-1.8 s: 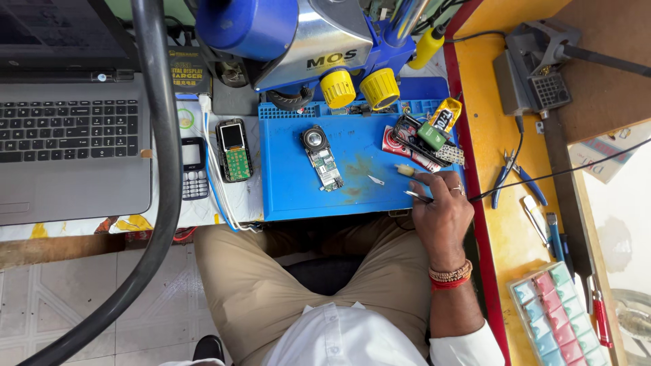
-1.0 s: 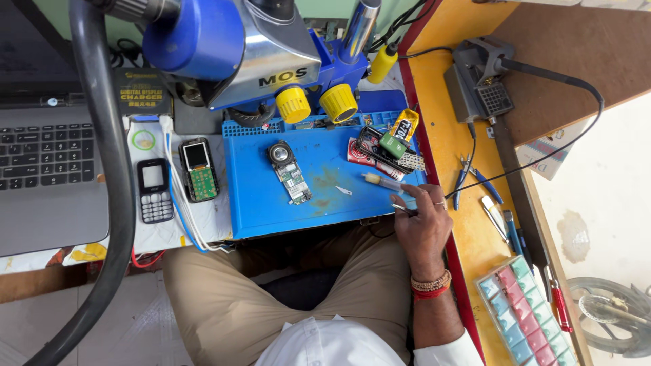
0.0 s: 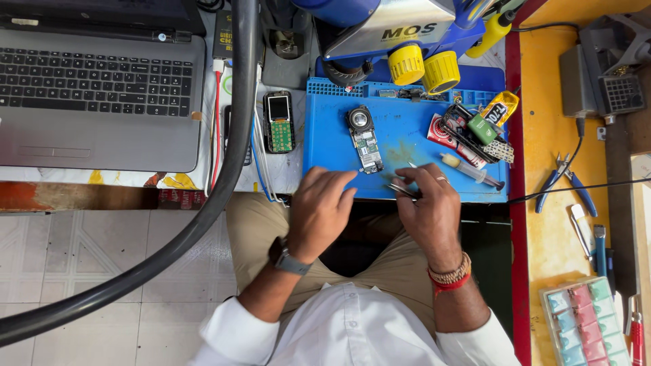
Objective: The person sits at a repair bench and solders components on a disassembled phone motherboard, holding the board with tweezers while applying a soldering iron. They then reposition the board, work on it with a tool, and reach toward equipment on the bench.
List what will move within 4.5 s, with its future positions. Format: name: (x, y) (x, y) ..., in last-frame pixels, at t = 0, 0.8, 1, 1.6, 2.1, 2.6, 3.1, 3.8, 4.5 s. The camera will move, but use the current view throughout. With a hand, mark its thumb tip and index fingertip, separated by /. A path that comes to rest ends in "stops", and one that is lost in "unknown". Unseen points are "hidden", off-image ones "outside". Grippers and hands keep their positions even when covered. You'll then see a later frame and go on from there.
phone motherboard with round speaker: (364, 139) (364, 139) (367, 137) (364, 138) (364, 136) (366, 138) (365, 155) (366, 160) (362, 163)
metal tweezers: (404, 190) (442, 202) (440, 204) (443, 209) (441, 204) (433, 223) (470, 227) (474, 203) (445, 169)
left hand: (352, 190)/(351, 174) (371, 167)/(374, 148) (382, 171)/(387, 150) (385, 168)/(391, 151) (383, 165)/(387, 146) (364, 140)/(390, 132) (365, 152)/(378, 147) (373, 174)/(370, 153) (365, 174)/(372, 155)
right hand: (399, 185)/(400, 172) (434, 199)/(438, 187) (431, 203)/(435, 190) (434, 208)/(439, 196) (433, 202)/(438, 190) (414, 199)/(424, 185) (452, 208)/(464, 196) (480, 197)/(479, 181) (427, 166)/(424, 159)

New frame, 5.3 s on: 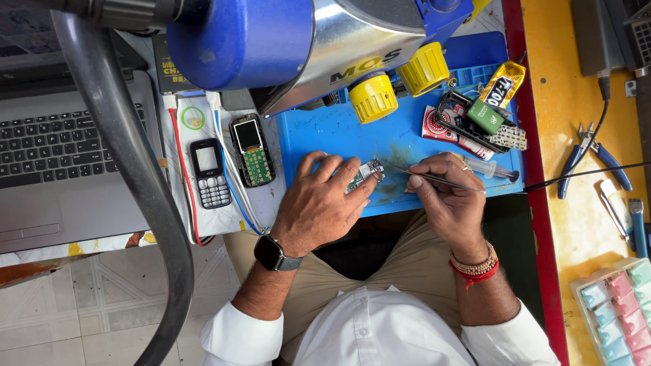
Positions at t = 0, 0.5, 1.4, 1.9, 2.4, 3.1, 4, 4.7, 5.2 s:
left hand: (366, 198)/(374, 177) (365, 198)/(373, 178) (365, 199)/(375, 177) (365, 199)/(374, 177) (365, 198)/(374, 176) (364, 201)/(375, 176) (363, 201)/(368, 177) (352, 203)/(362, 186) (347, 203)/(359, 190)

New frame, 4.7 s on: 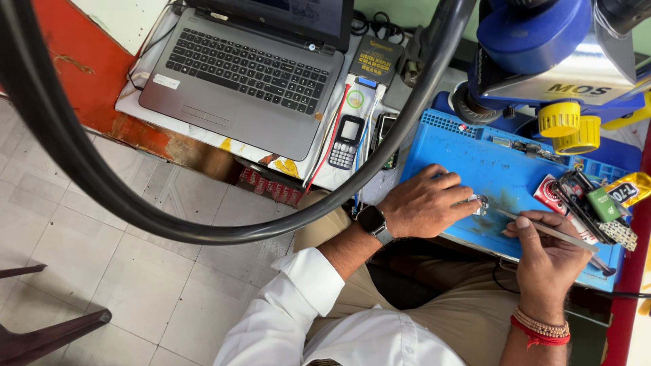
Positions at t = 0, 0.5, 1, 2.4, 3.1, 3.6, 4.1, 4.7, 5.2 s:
left hand: (458, 213)/(474, 204) (456, 210)/(472, 204) (461, 209)/(479, 200) (469, 209)/(488, 205) (470, 208)/(486, 203) (471, 208)/(486, 203) (469, 209)/(484, 202) (466, 201)/(483, 195) (465, 203)/(477, 198)

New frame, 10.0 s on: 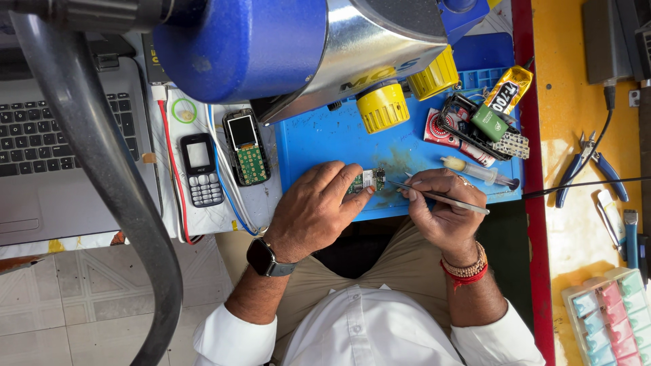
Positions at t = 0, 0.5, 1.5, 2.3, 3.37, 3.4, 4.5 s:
phone motherboard with round speaker: (356, 183) (356, 185) (368, 191) (362, 193) (359, 190) (357, 190) (378, 163)
metal tweezers: (440, 197) (450, 195) outside hidden (489, 235) (484, 233) (434, 206)
left hand: (360, 202)/(362, 188) (360, 202)/(366, 190) (358, 202)/(377, 193) (357, 202)/(376, 195) (354, 212)/(360, 183) (353, 211)/(356, 180) (375, 184)/(374, 123)
right hand: (412, 188)/(418, 186) (422, 185)/(428, 185) (602, 338)/(615, 325) outside (464, 222)/(469, 228) (462, 220)/(466, 225) (414, 203)/(429, 208)

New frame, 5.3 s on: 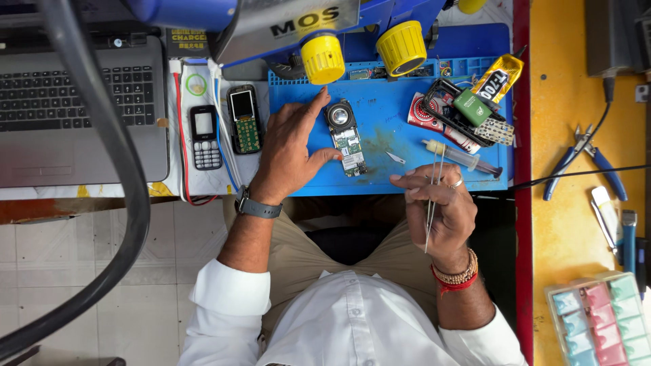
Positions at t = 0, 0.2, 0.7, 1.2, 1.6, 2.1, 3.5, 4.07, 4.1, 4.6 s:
metal tweezers: (433, 200) (441, 218) (453, 203) (418, 178) (403, 165) (408, 166) (404, 167) stops
left hand: (342, 158)/(324, 91) (342, 160)/(322, 92) (295, 247)/(259, 261) (290, 252)/(272, 261) (272, 238)/(264, 239) (313, 211)/(296, 194) stops
right hand: (412, 184)/(419, 193) (419, 200)/(422, 208) (423, 186)/(427, 171) (405, 185)/(403, 175) (391, 170)/(396, 160) (394, 173)/(400, 162) (388, 172)/(393, 164) stops

